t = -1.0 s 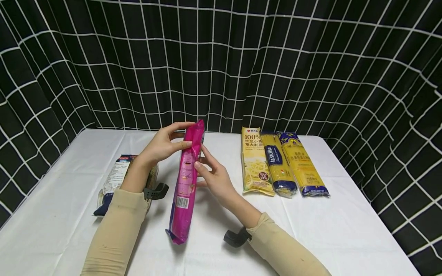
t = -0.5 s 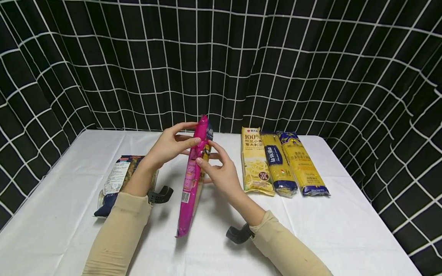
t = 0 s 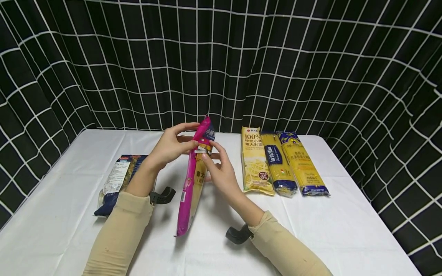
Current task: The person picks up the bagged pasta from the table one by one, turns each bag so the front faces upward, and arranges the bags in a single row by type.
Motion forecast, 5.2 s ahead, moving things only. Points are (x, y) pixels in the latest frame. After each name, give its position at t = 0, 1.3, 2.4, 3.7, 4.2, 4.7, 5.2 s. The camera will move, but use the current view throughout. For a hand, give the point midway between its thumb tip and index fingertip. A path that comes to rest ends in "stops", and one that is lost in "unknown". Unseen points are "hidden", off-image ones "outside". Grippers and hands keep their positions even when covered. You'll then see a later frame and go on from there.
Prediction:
pink and purple spaghetti bag: (194, 176) (199, 164) (218, 160) (228, 161) stops
left hand: (211, 134) (210, 131) (225, 137) (234, 141) (232, 148) (212, 142) (157, 135)
right hand: (218, 147) (225, 143) (240, 143) (247, 147) (244, 155) (221, 160) (184, 164)

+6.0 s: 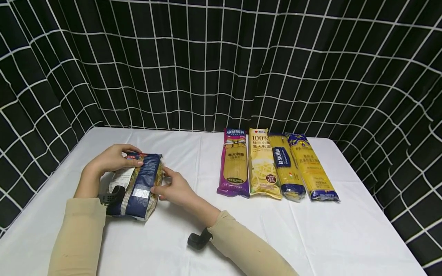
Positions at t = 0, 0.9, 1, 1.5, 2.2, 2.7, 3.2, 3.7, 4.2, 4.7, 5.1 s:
blue Agnesi fusilli bag: (136, 185) (156, 164) (158, 163) (160, 163) (160, 155) (165, 156) (174, 153) (172, 155) (166, 153) (168, 154) (172, 154)
left hand: (161, 155) (169, 135) (170, 134) (177, 135) (169, 128) (175, 128) (178, 129) (184, 132) (175, 129) (172, 128) (176, 128)
right hand: (172, 173) (186, 153) (186, 153) (183, 154) (191, 143) (192, 145) (195, 143) (190, 147) (195, 142) (204, 137) (206, 137)

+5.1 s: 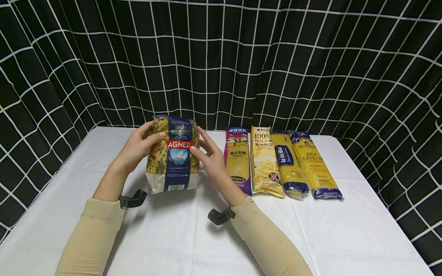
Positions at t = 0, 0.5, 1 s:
blue Agnesi fusilli bag: (173, 153) (181, 146) (178, 144)
left hand: (177, 127) (186, 131) (186, 131)

